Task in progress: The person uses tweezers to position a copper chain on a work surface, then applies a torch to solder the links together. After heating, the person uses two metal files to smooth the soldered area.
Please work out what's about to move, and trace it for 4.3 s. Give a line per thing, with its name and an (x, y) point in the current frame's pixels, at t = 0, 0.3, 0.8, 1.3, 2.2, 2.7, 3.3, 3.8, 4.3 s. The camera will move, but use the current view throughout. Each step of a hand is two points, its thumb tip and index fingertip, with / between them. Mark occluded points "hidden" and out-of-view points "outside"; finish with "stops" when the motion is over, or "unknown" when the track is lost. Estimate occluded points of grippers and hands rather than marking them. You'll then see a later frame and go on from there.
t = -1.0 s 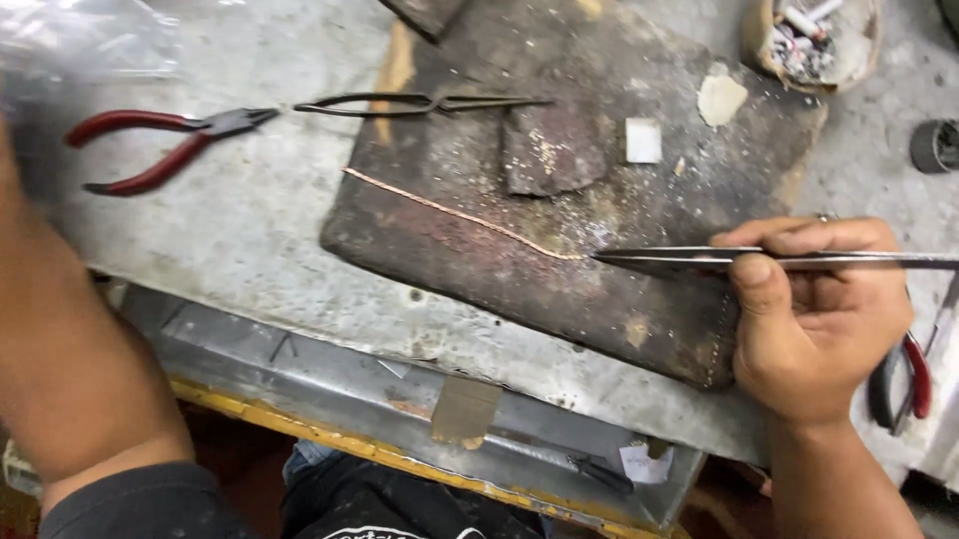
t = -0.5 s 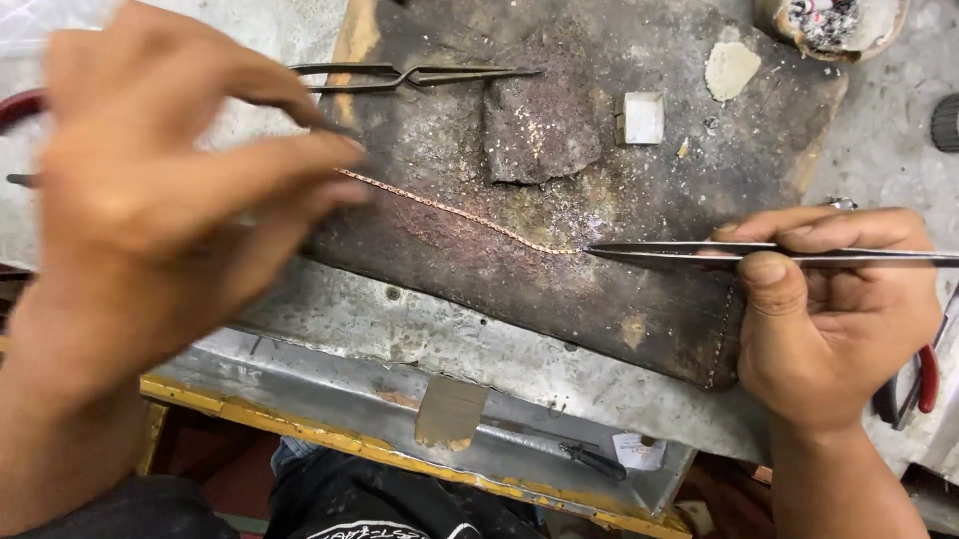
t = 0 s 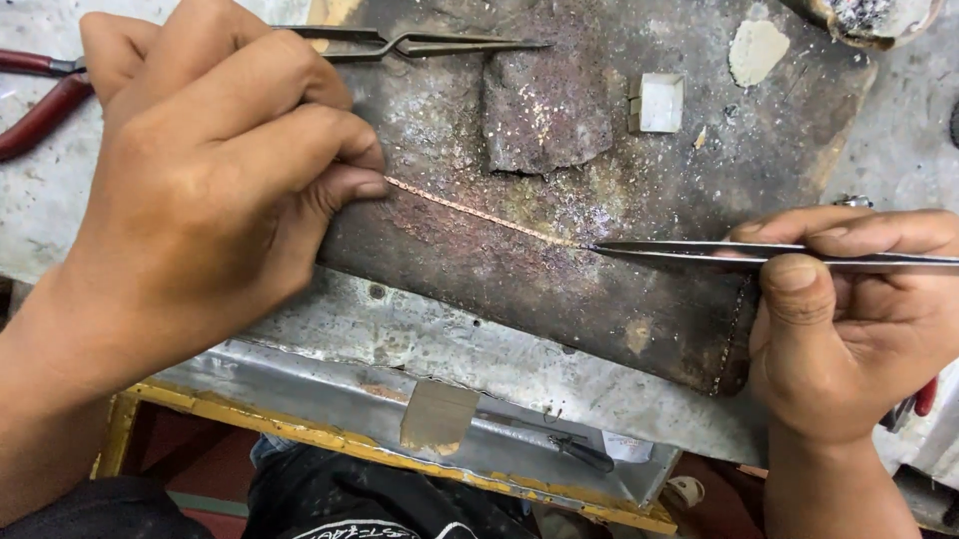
long steel tweezers: (782, 258) (778, 258) (774, 271) (734, 330) (772, 259) (769, 276) (773, 293) (770, 283) (771, 282)
left hand: (402, 137)/(346, 170) (387, 134)/(350, 158) (386, 139)/(348, 160) (375, 140)/(332, 170) (385, 144)/(328, 160) (390, 132)/(331, 160) (393, 193)/(379, 167) (400, 251)/(399, 189) (392, 245)/(399, 171)
right hand: (791, 257)/(837, 257) (790, 258)/(839, 256) (803, 280)/(851, 274) (757, 334)/(760, 337) (805, 262)/(842, 245) (800, 283)/(842, 277) (799, 304)/(849, 297) (793, 294)/(841, 284) (792, 292)/(839, 280)

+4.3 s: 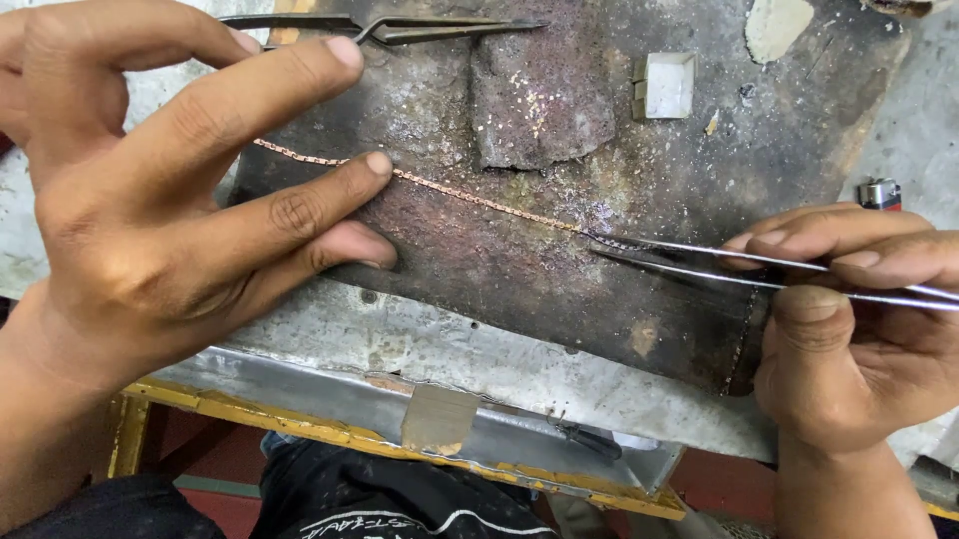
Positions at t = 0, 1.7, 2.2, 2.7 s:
long steel tweezers: (791, 277) hidden (945, 244) (754, 537)
copper chain: (532, 217) (549, 228) stops
red lighter: (880, 198) (880, 198) outside (698, 410)
right hand: (814, 289)/(866, 275) (921, 276)/(946, 249) (936, 267)/(924, 241) (715, 467)/(742, 376)

